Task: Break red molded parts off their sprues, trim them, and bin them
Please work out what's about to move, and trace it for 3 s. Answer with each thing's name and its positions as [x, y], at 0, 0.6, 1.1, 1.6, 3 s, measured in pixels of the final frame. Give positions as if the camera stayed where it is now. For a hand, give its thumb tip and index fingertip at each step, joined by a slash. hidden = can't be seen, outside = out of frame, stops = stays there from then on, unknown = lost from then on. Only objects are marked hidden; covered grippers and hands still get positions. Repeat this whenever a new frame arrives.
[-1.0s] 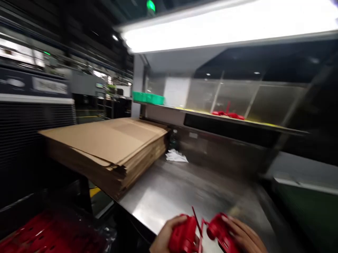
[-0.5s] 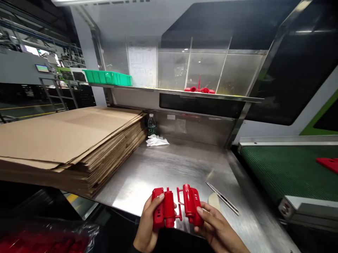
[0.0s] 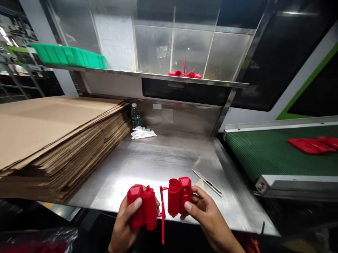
red molded plastic housing: [143, 207] [139, 204] [149, 199] [171, 199] [124, 210]
red molded plastic housing: [179, 196] [174, 192] [180, 187] [197, 190] [196, 180]
thin red plastic sprue: [163, 209] [157, 197] [166, 186] [188, 187] [147, 205]
left hand: [142, 196]/[143, 189] [138, 192]/[141, 188] [138, 189]/[155, 183] [159, 187]/[167, 178] [126, 197]/[132, 193]
right hand: [186, 202]/[183, 193] [183, 195]/[178, 193] [189, 184]/[186, 189] [201, 189]/[196, 188] [200, 188]/[199, 180]

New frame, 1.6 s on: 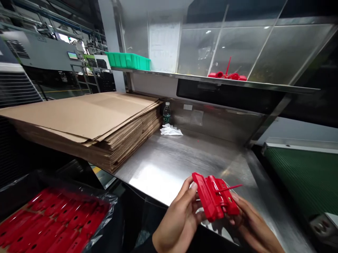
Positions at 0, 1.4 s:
red molded plastic housing: [208, 197] [159, 192]
red molded plastic housing: [227, 198] [226, 188]
thin red plastic sprue: [222, 192] [177, 195]
left hand: [196, 182]/[203, 176] [162, 182]/[166, 180]
right hand: [233, 199]/[227, 196] [231, 198]/[229, 189]

